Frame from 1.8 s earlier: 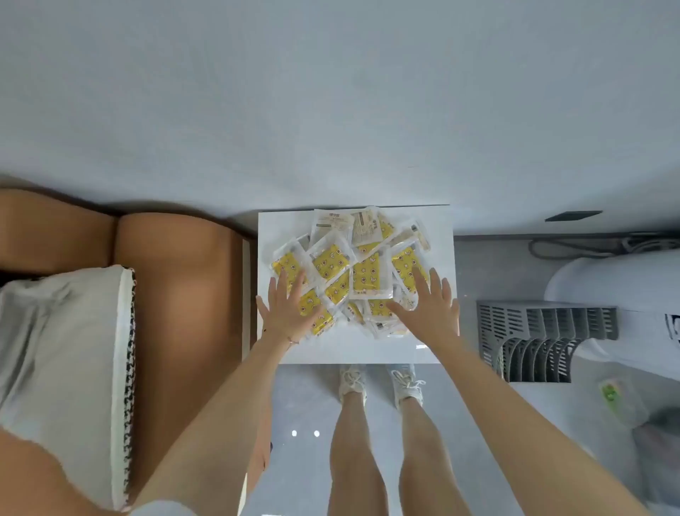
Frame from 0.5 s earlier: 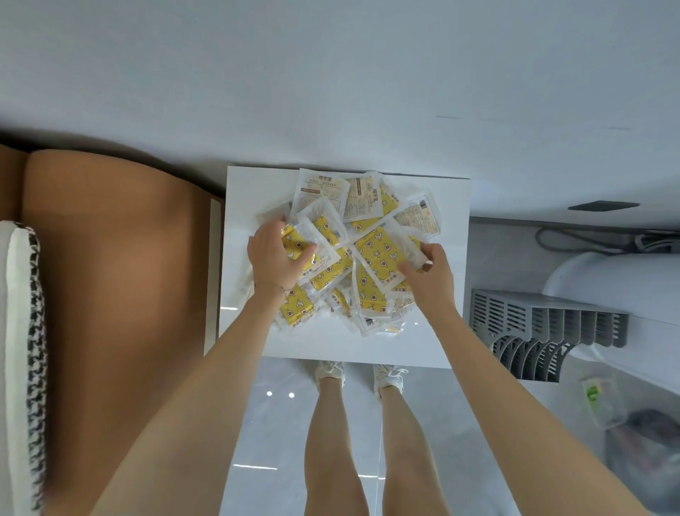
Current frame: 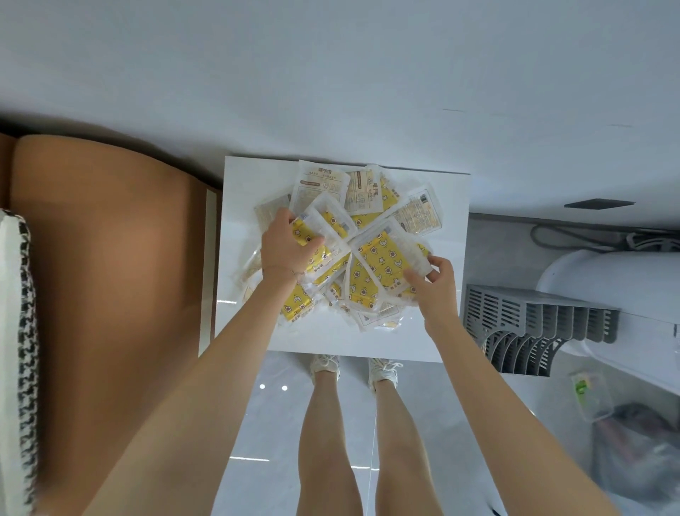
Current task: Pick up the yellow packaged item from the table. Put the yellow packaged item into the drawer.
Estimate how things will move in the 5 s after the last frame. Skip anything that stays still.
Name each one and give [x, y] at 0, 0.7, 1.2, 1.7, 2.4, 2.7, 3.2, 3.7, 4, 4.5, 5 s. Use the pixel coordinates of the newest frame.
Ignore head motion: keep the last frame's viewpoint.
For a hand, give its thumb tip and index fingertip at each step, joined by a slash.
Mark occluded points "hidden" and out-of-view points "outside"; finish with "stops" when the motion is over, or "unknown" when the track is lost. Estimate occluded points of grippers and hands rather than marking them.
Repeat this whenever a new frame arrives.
bunch of yellow packets: [316, 241] [299, 284] [221, 378] outside outside outside outside outside outside outside outside
bunch of yellow packets: [391, 259] [398, 281] [338, 332] outside outside outside outside outside outside outside outside
left hand: [322, 238]/[299, 227] [301, 283]/[291, 265] [219, 390]/[204, 364] outside outside outside outside outside outside outside outside
right hand: [405, 271]/[422, 260] [416, 293]/[429, 274] [360, 347]/[370, 301] outside outside outside outside outside outside outside outside

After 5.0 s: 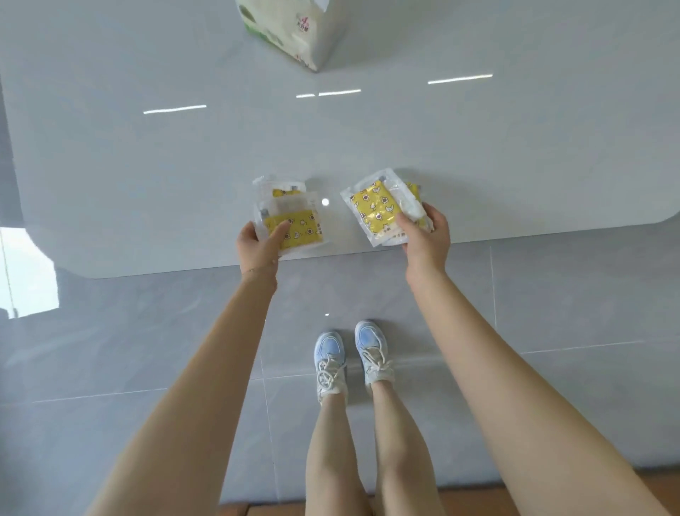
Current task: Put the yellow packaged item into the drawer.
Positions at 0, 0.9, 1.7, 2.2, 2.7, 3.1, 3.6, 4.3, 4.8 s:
bunch of yellow packets: [289, 219] [299, 209] [299, 209] [299, 209] [299, 209] [299, 209] [299, 209] [326, 297] [299, 281]
bunch of yellow packets: [385, 206] [383, 197] [383, 197] [383, 197] [383, 197] [383, 197] [376, 195] [376, 283] [356, 279]
white drawer with wood-grain bottom: hidden hidden [369, 243] [376, 272] [377, 286] [372, 294] stops
left hand: [288, 225]/[279, 228] [321, 297]/[308, 265] [319, 306]/[303, 272] [320, 325]/[306, 292] [306, 321]/[292, 289] [296, 285]/[284, 252] [293, 211]/[253, 186] [309, 297]/[309, 297] [281, 275]/[280, 278]
right hand: [396, 219]/[414, 206] [387, 284]/[401, 253] [336, 289]/[344, 252] [345, 361]/[349, 323] [338, 386]/[349, 352] [325, 298]/[332, 274] [366, 206]/[403, 169] [380, 290]/[384, 277] [355, 283]/[372, 271]

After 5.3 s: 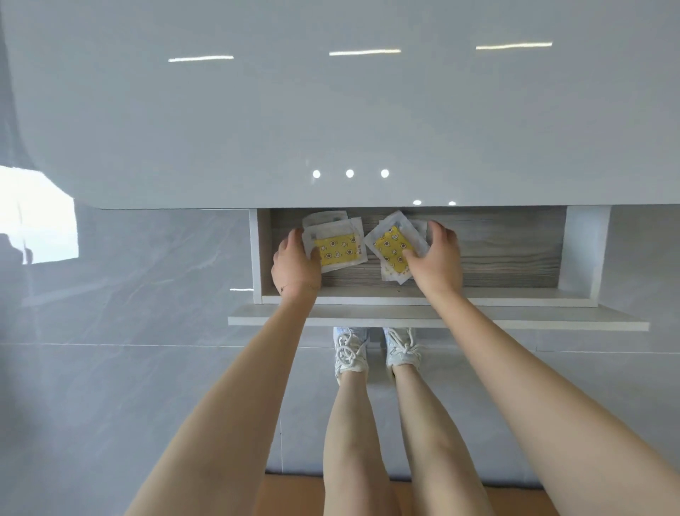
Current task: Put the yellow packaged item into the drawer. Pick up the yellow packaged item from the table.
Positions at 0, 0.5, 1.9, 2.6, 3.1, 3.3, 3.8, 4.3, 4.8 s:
left hand: [312, 247]/[303, 235] [295, 351]/[222, 268] outside outside outside outside outside outside outside
right hand: [405, 250]/[424, 225] [346, 345]/[336, 231] outside outside outside outside outside outside outside

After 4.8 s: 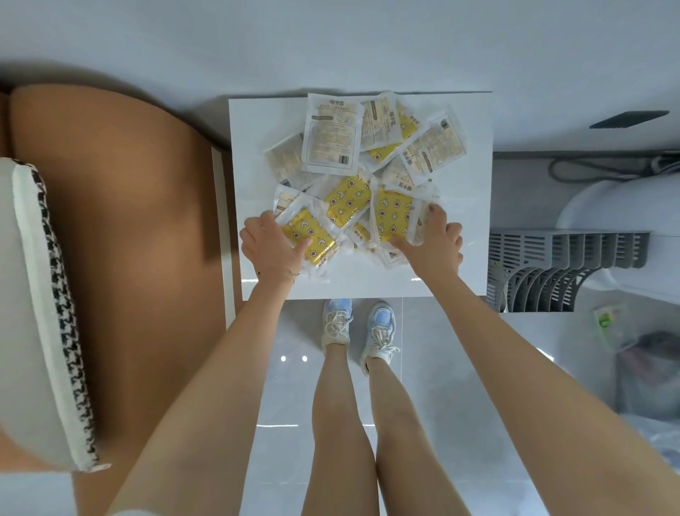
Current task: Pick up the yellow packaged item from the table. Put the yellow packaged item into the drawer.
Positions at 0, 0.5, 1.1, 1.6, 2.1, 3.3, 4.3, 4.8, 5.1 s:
bunch of yellow packets: [308, 232] [301, 238] [295, 237] [278, 228] [263, 198] [176, 478] outside outside outside
bunch of yellow packets: [395, 215] [395, 218] [394, 224] [392, 228] [373, 219] [238, 401] outside outside outside
left hand: [309, 236]/[270, 218] [301, 240]/[272, 229] [291, 242]/[276, 240] [260, 238]/[247, 230] [241, 200]/[239, 198] [136, 504]/outside outside outside outside
right hand: [390, 237]/[432, 209] [412, 236]/[425, 232] [410, 244]/[410, 237] [413, 249]/[412, 240] [395, 238]/[393, 228] [268, 421]/[264, 386] outside outside outside

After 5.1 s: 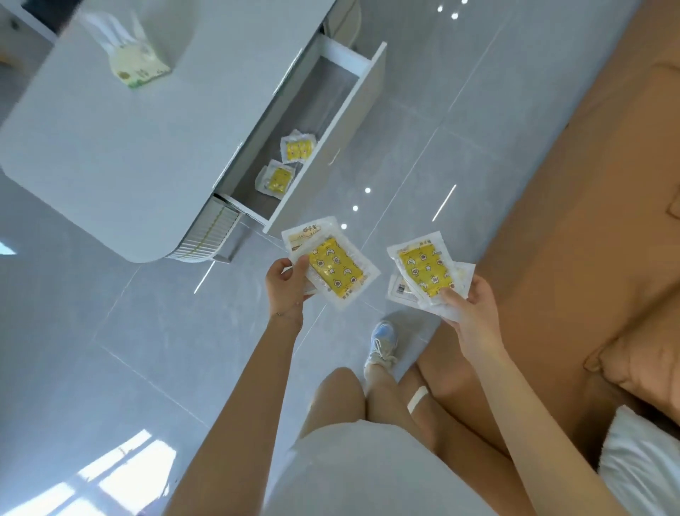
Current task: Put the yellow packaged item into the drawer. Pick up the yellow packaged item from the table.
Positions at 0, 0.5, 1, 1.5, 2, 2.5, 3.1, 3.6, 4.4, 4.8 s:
bunch of yellow packets: [331, 262] [279, 172] [265, 149] [283, 161] [287, 166] [283, 168] [283, 168] [283, 168] hidden hidden
bunch of yellow packets: [429, 273] [370, 141] [324, 90] [310, 112] [307, 126] [298, 130] [298, 130] [298, 130] hidden hidden
left hand: [303, 257]/[301, 264] [254, 176]/[255, 183] [253, 157]/[251, 156] [273, 166]/[273, 173] [276, 171]/[275, 177] [270, 145]/[254, 149] [245, 150]/[214, 167] [207, 316]/[181, 351] outside outside
right hand: [438, 291]/[451, 275] [380, 149]/[391, 134] [335, 91]/[335, 78] [319, 108]/[313, 104] [316, 115]/[315, 118] [285, 121]/[287, 109] [250, 122]/[227, 106] [198, 287]/[160, 280] outside outside

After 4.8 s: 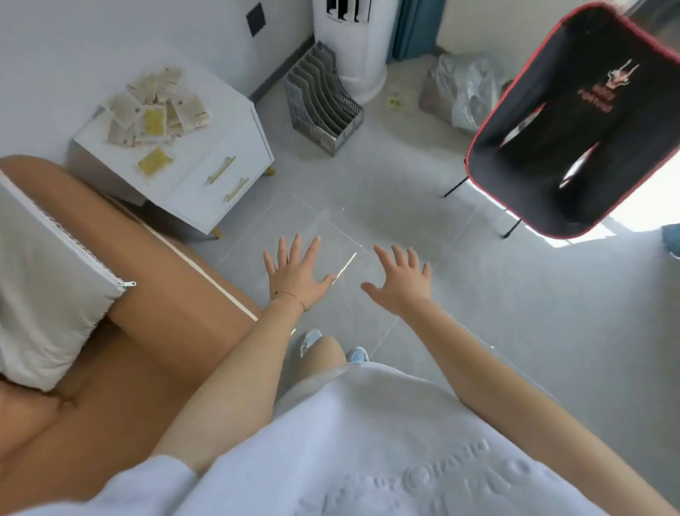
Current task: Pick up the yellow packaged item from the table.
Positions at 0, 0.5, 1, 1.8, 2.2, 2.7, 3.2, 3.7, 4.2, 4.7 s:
bunch of yellow packets with printed white backs: [123, 109] [123, 109] [123, 109] [123, 109] [123, 109] [124, 104] [124, 113] [109, 119] [107, 127] [95, 138]
bunch of yellow packets: [167, 82] [167, 82] [167, 82] [167, 82] [167, 82] [164, 71] [165, 73] [175, 78] [167, 79] [132, 105]
left hand: [332, 270]/[315, 234] [239, 191]/[214, 171] [163, 121]/[138, 112] [141, 115]/[121, 116] [134, 123]/[110, 125] [127, 111]/[113, 123] [128, 117]/[119, 129] [114, 128]/[113, 131] [115, 134]/[110, 138] [104, 146]/[101, 150]
right hand: [364, 280]/[379, 244] [278, 179]/[289, 149] [201, 100]/[205, 75] [171, 78]/[173, 62] [160, 81]/[173, 64] [154, 80]/[174, 65] [156, 88]/[166, 68] [181, 76]/[179, 61] [172, 75]/[173, 68] [136, 96]/[135, 91]

